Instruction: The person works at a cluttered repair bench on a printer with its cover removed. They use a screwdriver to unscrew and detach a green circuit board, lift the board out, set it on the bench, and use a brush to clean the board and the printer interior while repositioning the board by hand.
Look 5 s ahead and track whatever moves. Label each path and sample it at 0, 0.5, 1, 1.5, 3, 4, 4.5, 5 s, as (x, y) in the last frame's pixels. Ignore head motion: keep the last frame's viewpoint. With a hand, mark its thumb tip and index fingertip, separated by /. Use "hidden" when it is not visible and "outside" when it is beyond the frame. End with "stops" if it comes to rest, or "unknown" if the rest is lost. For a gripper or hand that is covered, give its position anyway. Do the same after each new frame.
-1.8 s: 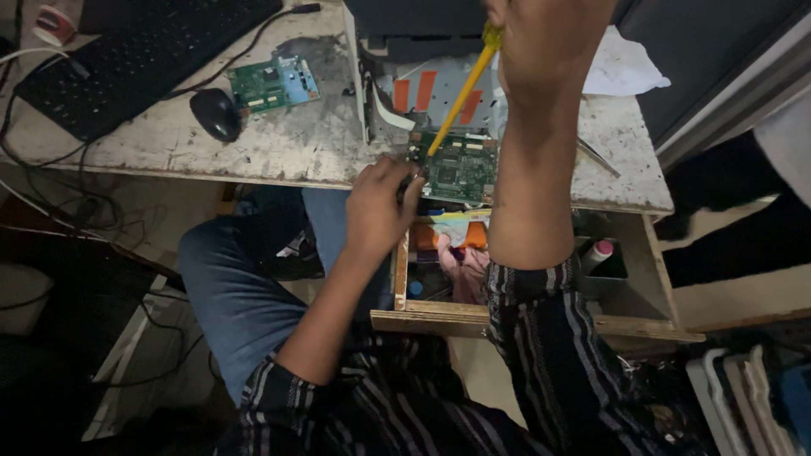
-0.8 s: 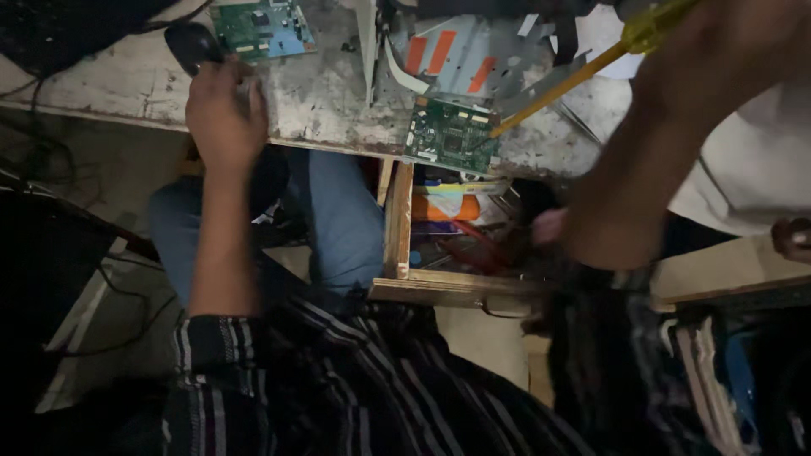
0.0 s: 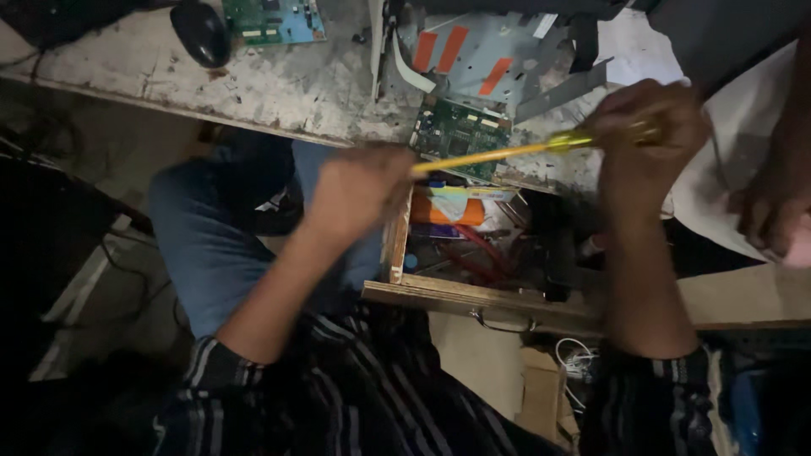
yellow screwdriver: (526, 149) (458, 121) (456, 164) (456, 163) (568, 127) (676, 67) (723, 41) (655, 58)
dark green circuit board: (461, 137) (455, 141) (458, 137) (452, 139) (487, 133) (712, 95) (694, 30) (629, 58)
left hand: (417, 176)/(404, 168) (394, 164)/(368, 148) (408, 191)/(400, 162) (417, 191)/(398, 110) (415, 193)/(386, 101) (393, 154)/(386, 110) unknown
right hand: (605, 116)/(623, 107) (480, 165)/(495, 150) (485, 199)/(493, 173) (479, 183)/(480, 151) (542, 171)/(536, 157) (730, 109)/(761, 97) (690, 87)/(699, 77) (632, 100)/(633, 101)

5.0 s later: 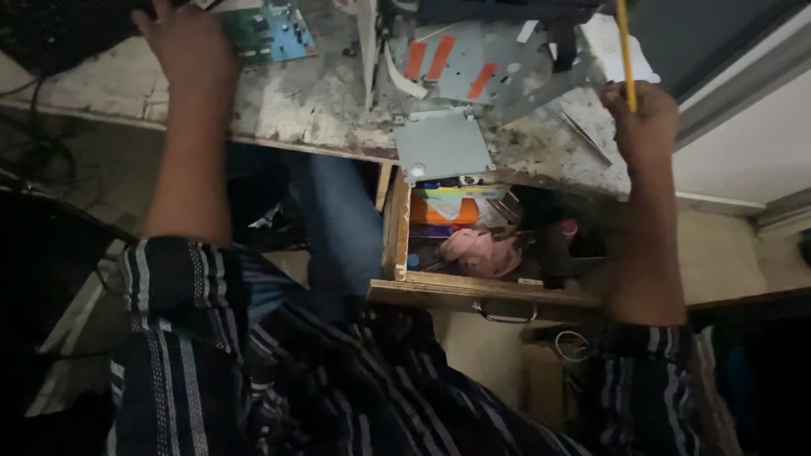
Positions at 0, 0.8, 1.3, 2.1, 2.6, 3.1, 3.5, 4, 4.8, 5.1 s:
yellow screwdriver: (626, 57) (573, 110) (753, 98) (400, 178) (506, 108) (534, 106) (496, 136) (461, 185) (464, 145) (469, 148)
dark green circuit board: (603, 57) (555, 106) stops
bright green circuit board: (266, 34) (293, 87) (312, 189) (394, 256) (411, 180) (390, 149) (430, 173) (434, 167) (438, 137) (446, 140)
right hand: (608, 96)/(609, 97) (566, 127)/(581, 117) (725, 79)/(727, 74) (414, 223)/(394, 193) (448, 179)/(465, 175) (469, 157)/(491, 118) (490, 189)/(495, 158) (495, 194)/(483, 174) (493, 161)/(488, 142) (500, 162)/(491, 142)

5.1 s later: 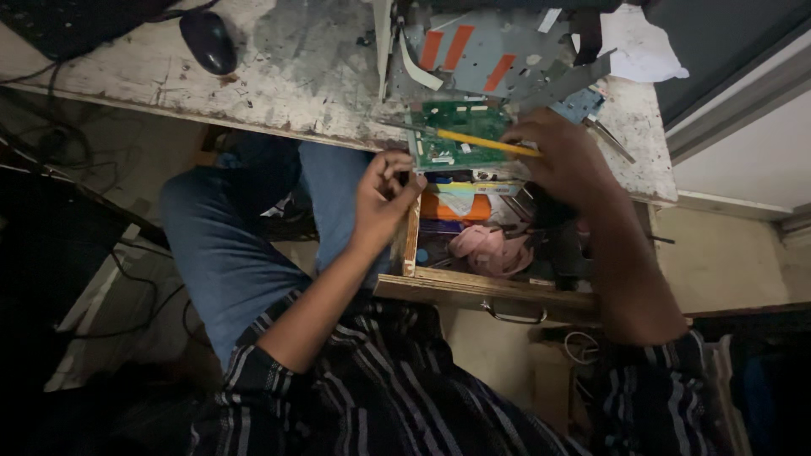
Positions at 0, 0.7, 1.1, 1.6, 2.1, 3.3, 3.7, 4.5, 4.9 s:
yellow screwdriver: (484, 143) (474, 163) (469, 174) (475, 163) (466, 170) (465, 170) (476, 147) (454, 143) (442, 124)
left hand: (421, 181)/(409, 162) (418, 182)/(401, 148) (415, 187)/(401, 157) (412, 183)/(401, 154) (413, 184)/(399, 159) (411, 181)/(399, 143) (390, 169)/(377, 139) (245, 80)/(243, 72) (314, 45)/(304, 31)
right hand: (516, 158)/(507, 137) (518, 168)/(494, 147) (511, 176)/(492, 149) (497, 177)/(494, 151) (494, 182)/(489, 157) (494, 181)/(493, 147) (494, 166)/(505, 145) (491, 184)/(476, 167) (491, 185)/(462, 177)

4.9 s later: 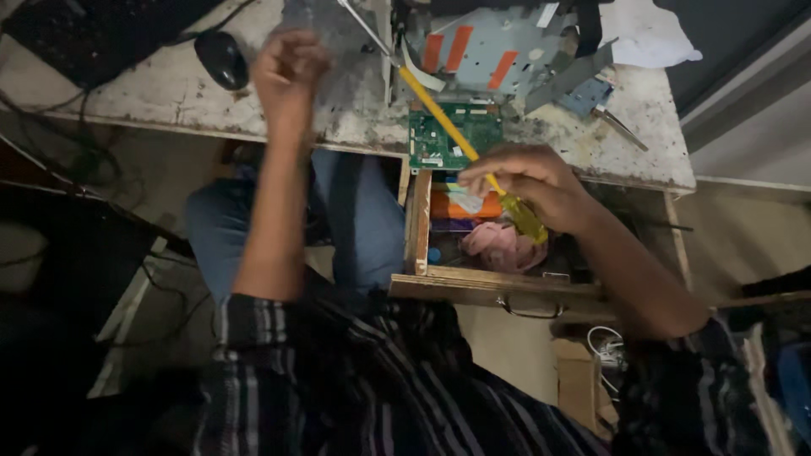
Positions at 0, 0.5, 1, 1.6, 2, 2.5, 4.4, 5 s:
yellow screwdriver: (446, 124) (564, 66) outside outside outside (461, 6) hidden (566, 126)
left hand: (320, 56)/(310, 43) (364, 52)/(351, 38) (353, 65)/(335, 59) (364, 74)/(345, 58) (366, 74)/(352, 54) (358, 67)/(344, 48) unknown
right hand: (498, 181)/(469, 175) (564, 86)/(543, 75) outside outside outside outside unknown

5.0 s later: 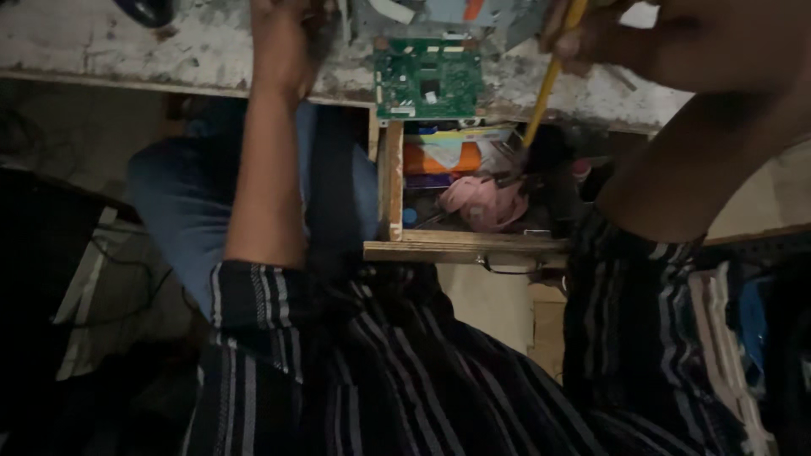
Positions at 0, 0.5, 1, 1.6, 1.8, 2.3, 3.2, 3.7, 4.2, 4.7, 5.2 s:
yellow screwdriver: (558, 63) outside outside outside outside outside outside outside outside outside outside
left hand: outside/(317, 7) outside (148, 38)/(100, 9) (197, 29)/(188, 13) (384, 47)/(376, 40) (385, 57)/(385, 49) (340, 42)/(335, 28) (240, 12)/(238, 8) outside outside (380, 80)/(380, 57)
right hand: (593, 46)/(575, 29) outside outside outside outside outside outside outside outside outside outside

